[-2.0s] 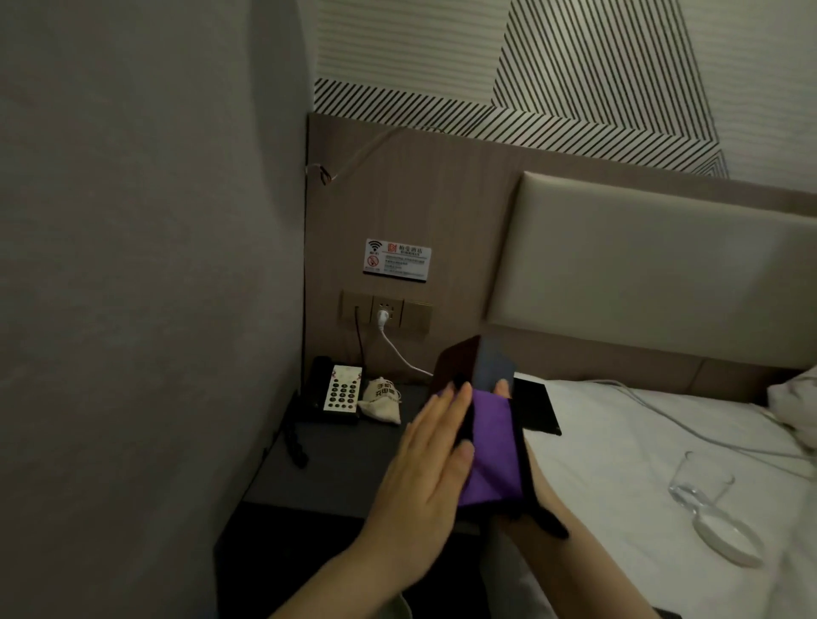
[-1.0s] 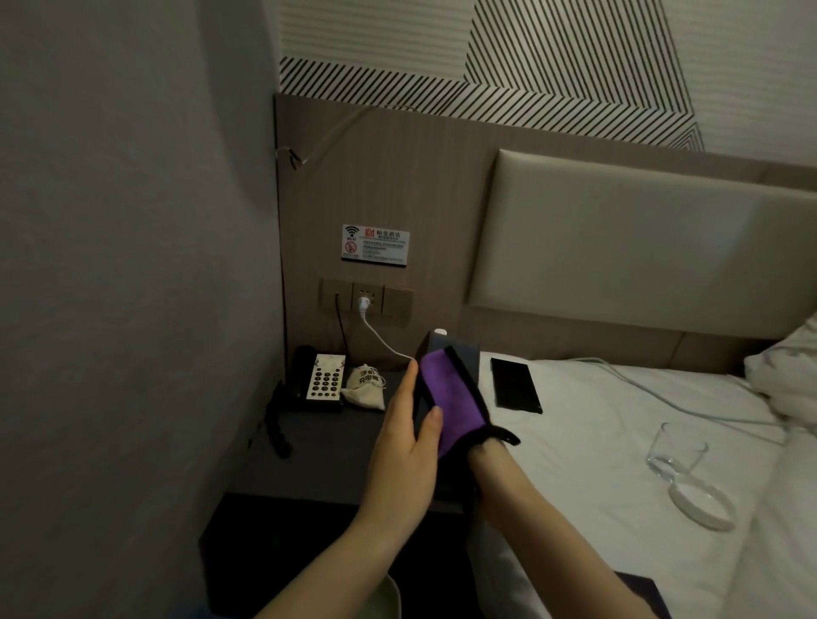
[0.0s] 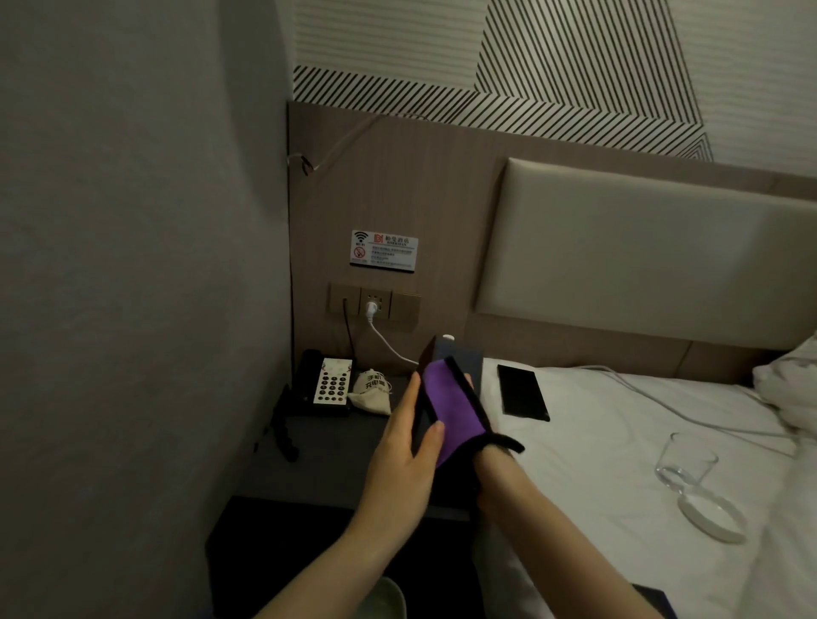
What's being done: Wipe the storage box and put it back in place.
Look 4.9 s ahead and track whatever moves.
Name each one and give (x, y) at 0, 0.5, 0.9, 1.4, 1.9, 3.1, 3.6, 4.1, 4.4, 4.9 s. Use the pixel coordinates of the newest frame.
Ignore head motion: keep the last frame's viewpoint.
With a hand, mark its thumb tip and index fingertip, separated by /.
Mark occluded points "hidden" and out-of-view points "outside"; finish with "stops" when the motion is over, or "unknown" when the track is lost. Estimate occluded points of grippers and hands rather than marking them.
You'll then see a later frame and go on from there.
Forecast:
purple cleaning cloth with black trim: (454, 411) (433, 365) (467, 482) (537, 562) (578, 615) (577, 610) (573, 605) (574, 609) stops
dark two-compartment storage box: (453, 408) (424, 451) (476, 417) (580, 493) (606, 547) (629, 546) (618, 542) (626, 546) (625, 548) (617, 546)
green tea packet: outside outside outside outside outside (669, 508) (657, 517) (669, 528) hidden hidden
dark blue sachet: (655, 601) (655, 601) (655, 601) (655, 601) (655, 601) (655, 601) (655, 601) outside (625, 500) (593, 519)
left hand: (443, 417)/(418, 365) (419, 354)/(399, 320) (461, 484)/(448, 437) (547, 467)/(561, 494) (595, 542)/(594, 563) (589, 539)/(585, 556) (589, 533)/(580, 553) stops
right hand: (455, 415)/(469, 448) (434, 403)/(438, 405) (472, 379)/(475, 373) (581, 521)/(574, 446) (606, 569)/(588, 501) (676, 506)/(669, 497) (662, 537)/(647, 518) outside/(656, 603) (635, 501)/(646, 509) (611, 510)/(587, 489)

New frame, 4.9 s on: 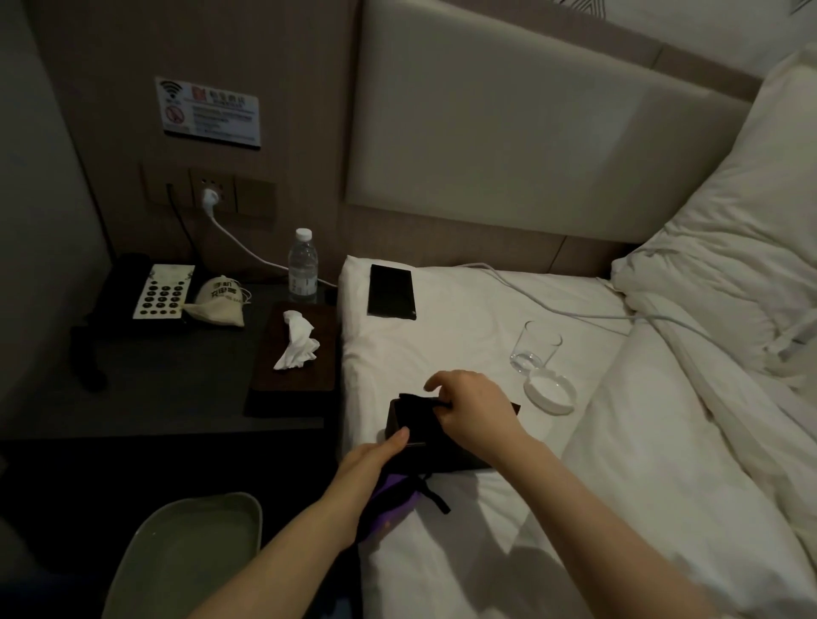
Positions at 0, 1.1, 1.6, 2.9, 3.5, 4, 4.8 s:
purple cleaning cloth with black trim: (393, 505) (274, 418) (146, 252) (252, 304) (227, 285) (373, 291) (374, 308)
dark two-compartment storage box: (440, 437) (340, 353) (204, 208) (280, 288) (277, 282) stops
green tea packet: hidden (356, 316) (215, 181) hidden hidden hidden hidden
left hand: (411, 428)/(410, 445) (290, 355)/(296, 343) (156, 212)/(156, 225) (261, 278)/(253, 282) (229, 270)/(236, 273) (366, 277)/(357, 266) (363, 300)/(367, 289)
right hand: (444, 401)/(425, 383) (381, 312)/(384, 340) (233, 160)/(243, 194) (319, 254)/(318, 280) (368, 261)/(376, 252) (402, 306)/(409, 308) (402, 315)/(403, 313)

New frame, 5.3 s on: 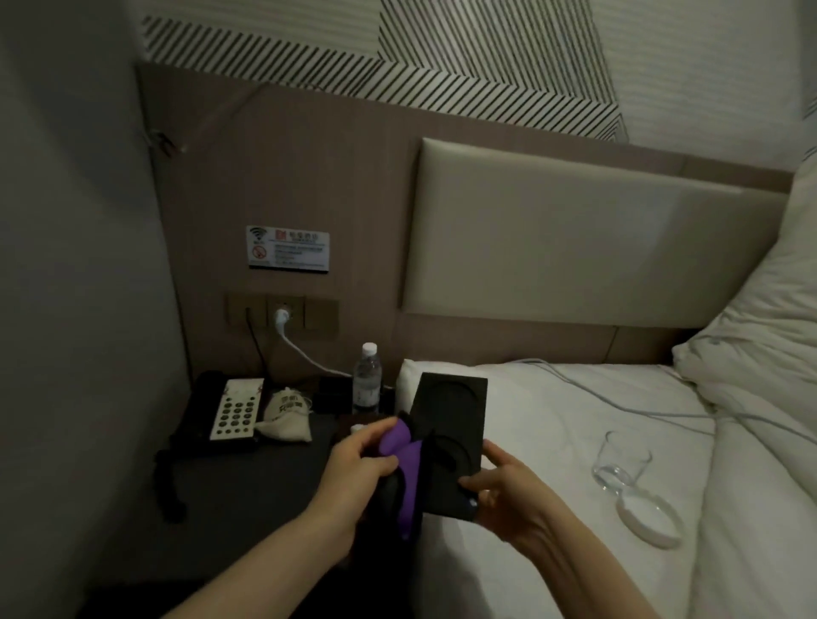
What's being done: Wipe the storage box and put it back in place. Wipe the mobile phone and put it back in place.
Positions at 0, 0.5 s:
purple cleaning cloth with black trim: (397, 475) outside
flat black phone-like slab: (448, 444) outside
left hand: (394, 461)/(400, 417) outside
right hand: (460, 498)/(454, 443) outside

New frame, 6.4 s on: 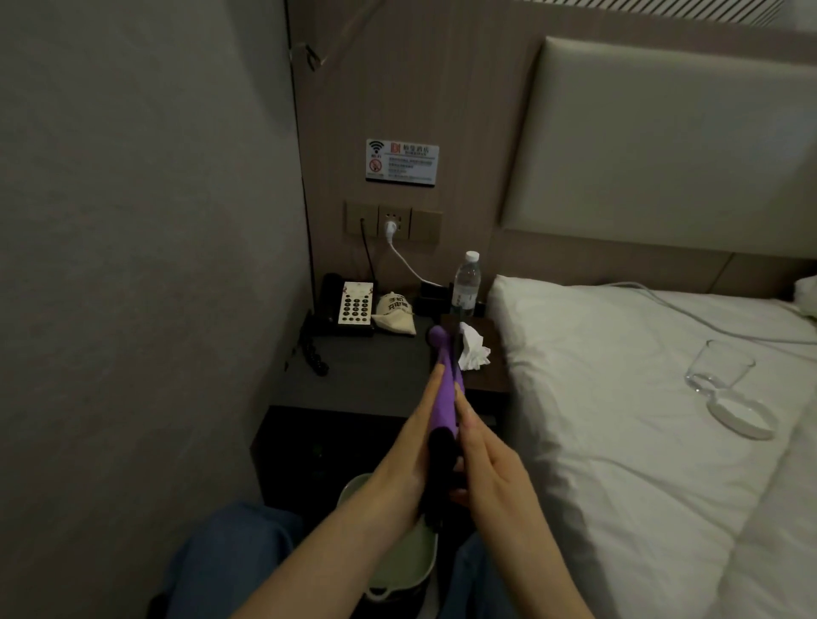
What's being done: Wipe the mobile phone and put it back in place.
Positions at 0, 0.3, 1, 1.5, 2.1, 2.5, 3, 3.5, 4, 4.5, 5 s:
purple cleaning cloth with black trim: hidden (441, 429) (382, 369) (386, 402) (353, 379) (381, 376) (387, 365) (418, 417) (404, 431) (378, 361) (414, 414)
flat black phone-like slab: (454, 428) (441, 401) (424, 466) (419, 477) (420, 477) (442, 429) (431, 423) (468, 354) (458, 445) (454, 418) (454, 420)
right hand: (462, 412)/(442, 380) (439, 443)/(438, 382) (443, 503)/(425, 474) (430, 486)/(415, 468) (437, 508)/(428, 487) (452, 450)/(437, 421) (442, 452)/(430, 429) (469, 402)/(463, 387) (459, 430)/(434, 392) (452, 404)/(449, 389) (471, 401)/(468, 388)

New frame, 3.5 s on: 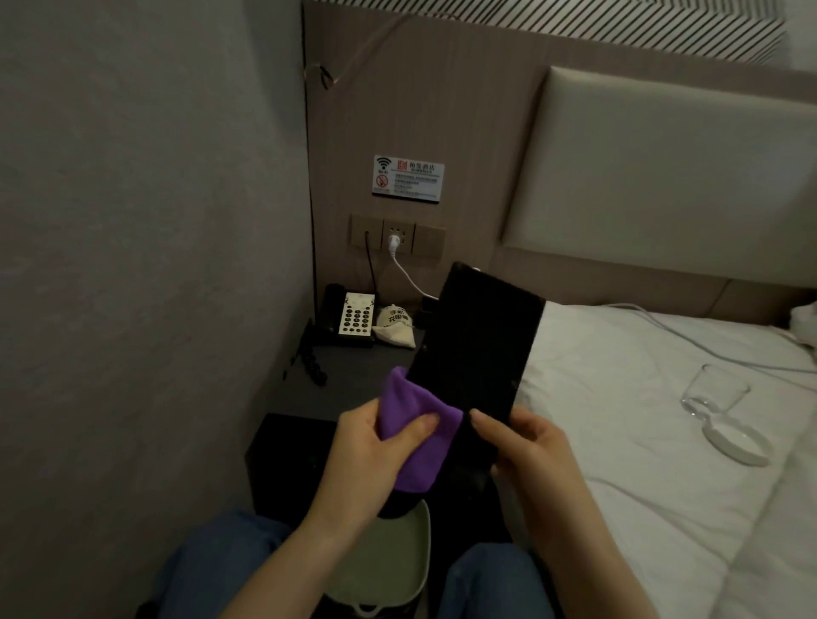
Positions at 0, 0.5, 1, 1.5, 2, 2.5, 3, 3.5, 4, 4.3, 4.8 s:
purple cleaning cloth with black trim: (416, 431) (402, 444) (379, 374) (412, 427) (393, 457) (477, 424) (476, 438) (460, 387) (429, 406) (411, 373) hidden
flat black phone-like slab: (467, 370) (455, 461) (452, 434) (452, 435) (493, 438) (440, 481) (463, 464) (470, 449) (469, 418) (431, 380) (348, 346)
left hand: (439, 419)/(429, 420) (428, 456)/(417, 442) (399, 363)/(395, 363) (428, 424)/(418, 433) (405, 438)/(376, 472) (467, 369)/(472, 350) (498, 470)/(506, 445) (453, 429)/(499, 388) (494, 456)/(478, 391) (443, 362)/(435, 351) (342, 345)/(353, 349)
right hand: (466, 418)/(461, 403) (456, 446)/(433, 406) (451, 419)/(447, 404) (469, 417)/(467, 404) (518, 410)/(509, 397) (479, 444)/(452, 442) (486, 433)/(449, 439) (490, 423)/(463, 408) (476, 417)/(465, 406) (444, 394)/(427, 380) (346, 386)/(339, 357)

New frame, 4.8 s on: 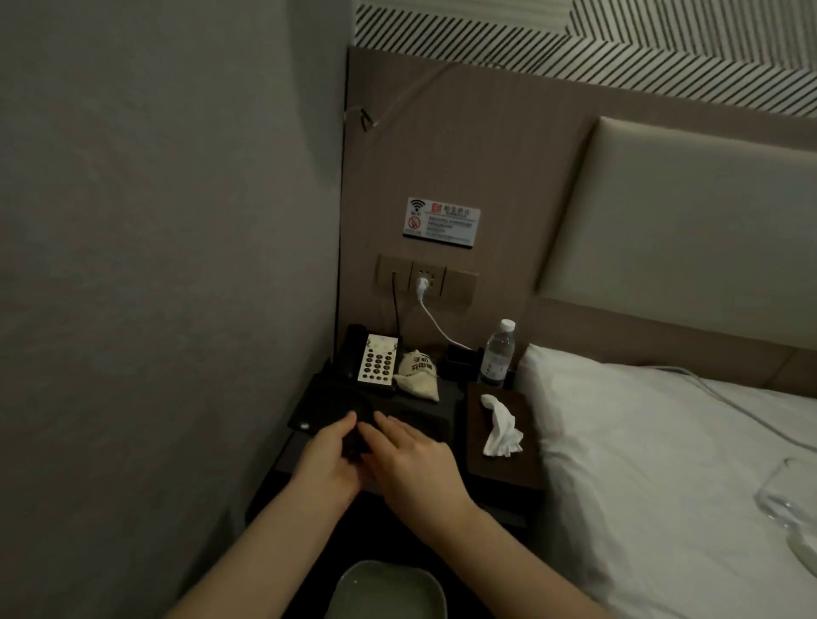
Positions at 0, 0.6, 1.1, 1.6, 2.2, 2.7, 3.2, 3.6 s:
purple cleaning cloth with black trim: hidden hidden hidden hidden (392, 454) (419, 434) (541, 527) (682, 608)
flat black phone-like slab: (370, 415) (391, 405) (403, 415) stops
left hand: (363, 413)/(376, 418) (385, 404)/(394, 404) (399, 407)/(400, 411) (395, 423)/(390, 421) (387, 453)/(389, 444) (417, 419)/(409, 410) (530, 490)/(559, 515) (676, 577)/(668, 573)
right hand: (365, 466)/(360, 428) (391, 417)/(384, 398) (400, 417)/(396, 408) (403, 429)/(395, 410) (401, 417)/(400, 422) (427, 421)/(411, 431) (555, 509)/(556, 523) (733, 552)/(726, 547)

